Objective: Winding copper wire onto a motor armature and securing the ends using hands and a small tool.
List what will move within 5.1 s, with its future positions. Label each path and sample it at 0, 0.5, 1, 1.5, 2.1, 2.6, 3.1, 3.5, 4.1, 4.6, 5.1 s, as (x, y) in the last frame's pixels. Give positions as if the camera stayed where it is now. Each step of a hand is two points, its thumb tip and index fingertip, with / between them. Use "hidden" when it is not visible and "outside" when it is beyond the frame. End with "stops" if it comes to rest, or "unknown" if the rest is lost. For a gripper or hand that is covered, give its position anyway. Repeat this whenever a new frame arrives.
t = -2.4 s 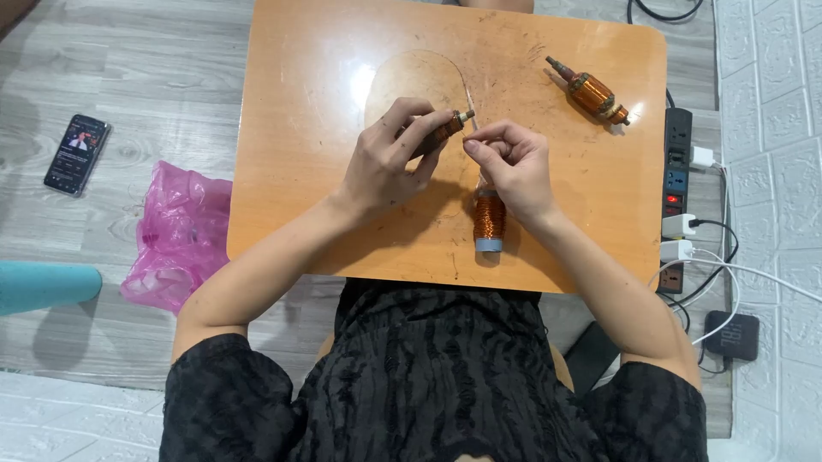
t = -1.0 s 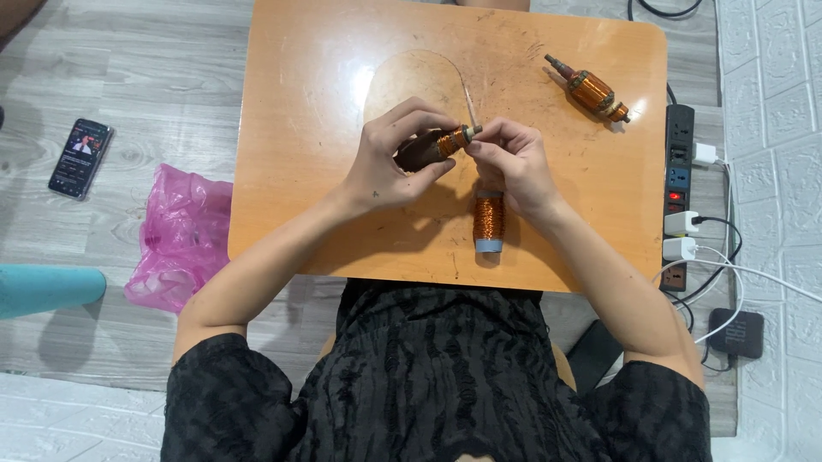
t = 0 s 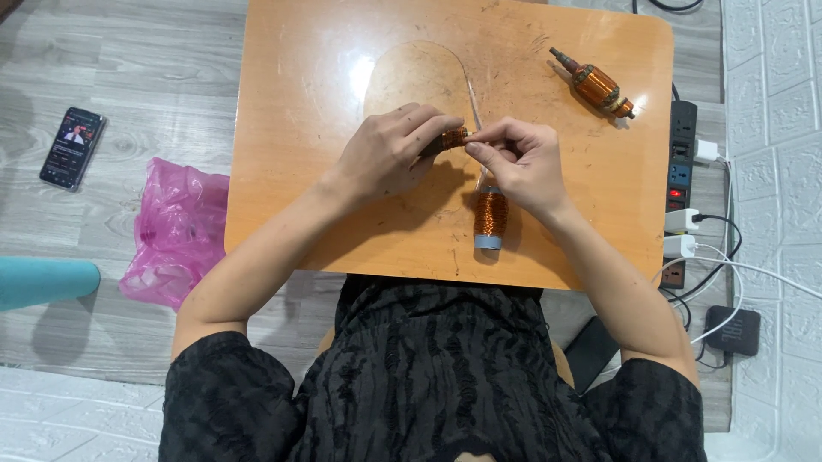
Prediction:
dark motor armature with partial copper winding: (437, 142) (432, 143) (431, 142) (430, 139) (432, 142) (431, 144) (431, 150) (436, 164) (436, 165) (436, 163) (436, 148)
left hand: (431, 141)/(454, 124) (447, 153)/(459, 129) (447, 150)/(459, 124) (447, 151)/(458, 120) (450, 154)/(459, 123) (453, 156)/(460, 125) (455, 165)/(460, 133) (447, 181)/(464, 139) (436, 182)/(456, 152) (439, 179)/(457, 152) (448, 161)/(459, 131)

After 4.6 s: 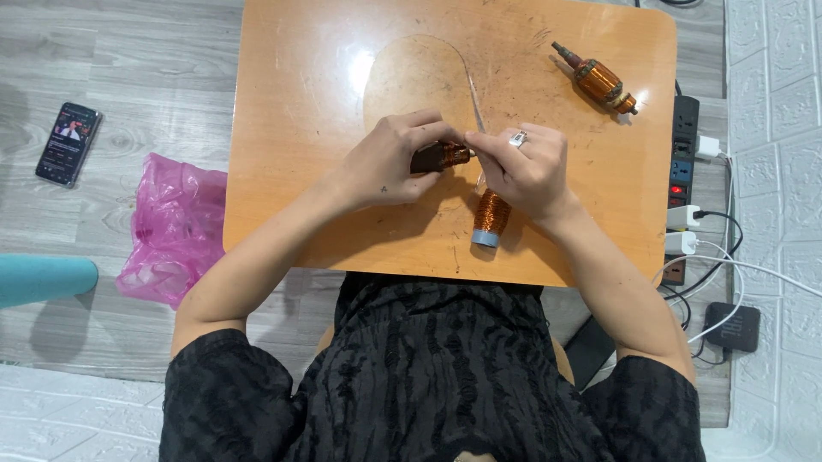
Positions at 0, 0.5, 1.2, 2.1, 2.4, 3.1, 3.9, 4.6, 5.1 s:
dark motor armature with partial copper winding: (435, 157) (435, 141) (437, 137) (436, 133) (437, 132) (430, 135) (432, 151) (436, 155) (443, 141)
left hand: (438, 173)/(456, 146) (447, 154)/(459, 124) (446, 142)/(460, 117) (439, 131)/(459, 111) (441, 131)/(457, 111) (453, 143)/(460, 111) (452, 165)/(461, 132) (439, 163)/(454, 127) (437, 139)/(457, 118)

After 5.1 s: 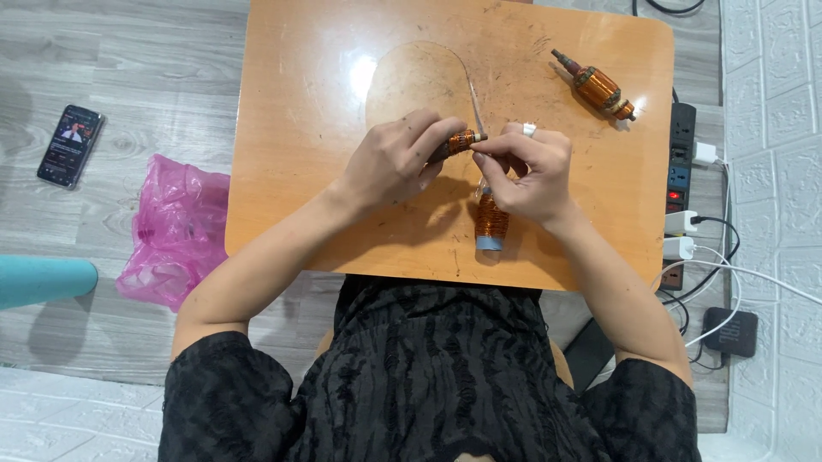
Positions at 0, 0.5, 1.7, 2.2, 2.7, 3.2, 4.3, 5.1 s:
dark motor armature with partial copper winding: (444, 145) (449, 140) (444, 139) (445, 138) (444, 137) (444, 135) (447, 160) (437, 124)
left hand: (438, 143)/(458, 123) (441, 132)/(460, 126) (443, 124)/(458, 123) (434, 127)/(454, 120) (430, 132)/(457, 117) (430, 133)/(456, 115) (448, 144)/(476, 141) (448, 132)/(446, 111)
right hand: (476, 150)/(475, 153) (473, 153)/(476, 158) (475, 150)/(474, 150) (476, 145)/(476, 149) (472, 150)/(472, 153) (471, 147)/(472, 151) (474, 132)/(470, 127) (471, 136)/(463, 132)

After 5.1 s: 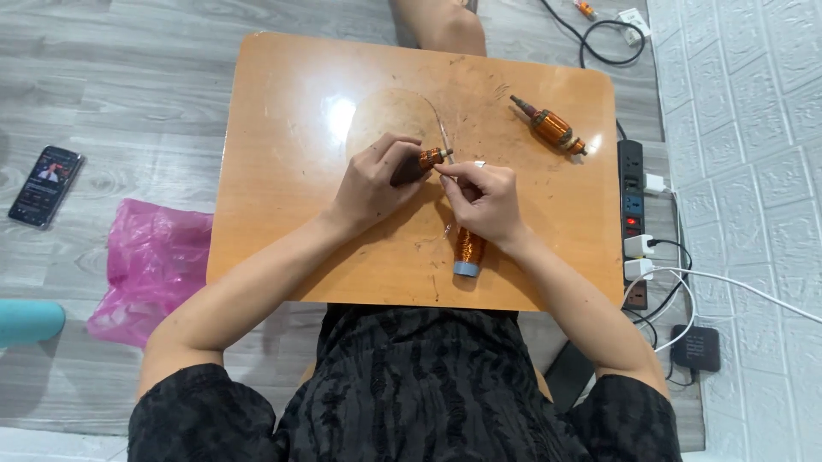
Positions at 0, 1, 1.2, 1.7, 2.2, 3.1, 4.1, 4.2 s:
dark motor armature with partial copper winding: (412, 166) (416, 161) (417, 159) (420, 167) (430, 183) (414, 165) (413, 154) (413, 155)
copper wire spool with pale blue ends: (470, 248) (470, 248) (470, 248) (470, 248) (470, 248) (470, 248) (453, 227) (452, 228)
left hand: (423, 173)/(421, 154) (433, 169)/(419, 145) (433, 168)/(419, 142) (435, 176)/(427, 149) (436, 178)/(438, 171) (411, 160)/(423, 150) (422, 160)/(419, 140) (424, 160)/(421, 138)
right hand: (443, 176)/(436, 172) (447, 174)/(440, 174) (448, 172)/(440, 171) (449, 166)/(443, 165) (448, 158)/(443, 156) (437, 162)/(435, 163) stops

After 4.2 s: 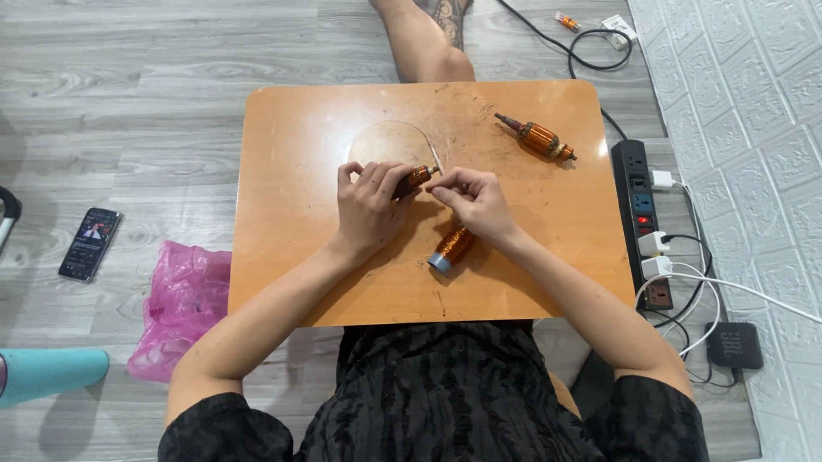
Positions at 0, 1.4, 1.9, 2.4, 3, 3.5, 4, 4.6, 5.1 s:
dark motor armature with partial copper winding: (407, 182) (404, 182) (408, 188) (417, 200) (433, 203) (420, 200) (420, 199) (409, 187) (408, 188)
left hand: (419, 186)/(412, 166) (418, 185)/(412, 165) (422, 192)/(417, 170) (430, 201)/(430, 183) (438, 206)/(444, 190) (427, 202)/(434, 189) (416, 191)/(423, 187) (409, 180)/(416, 168) (417, 186)/(419, 172)

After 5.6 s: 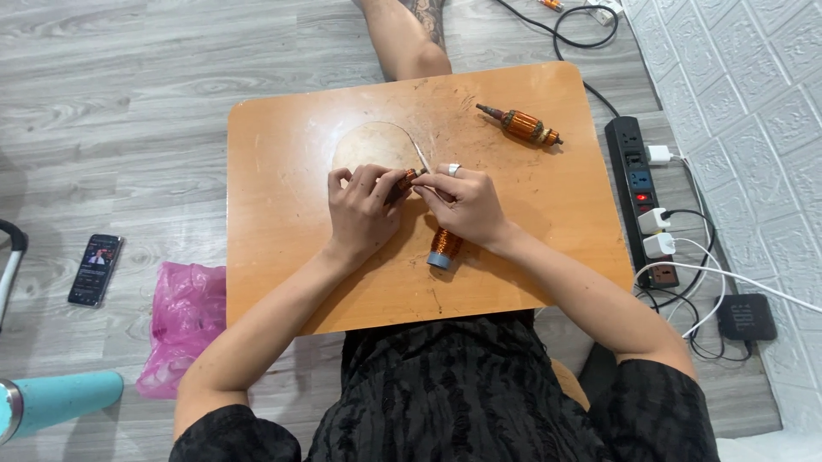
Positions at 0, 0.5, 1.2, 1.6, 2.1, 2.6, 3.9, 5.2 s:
dark motor armature with partial copper winding: (397, 186) (393, 184) (391, 184) (394, 189) (410, 199) (401, 193) (396, 184) (404, 196)
copper wire spool with pale blue ends: (446, 244) (446, 244) (446, 244) (451, 240) (464, 243) (467, 248) (479, 256) (477, 263)
left hand: (407, 187)/(404, 172) (408, 187)/(397, 167) (410, 187)/(395, 166) (412, 191)/(400, 172) (414, 195)/(416, 189) (404, 186)/(407, 180) (407, 186)/(401, 168) (409, 192)/(412, 181)

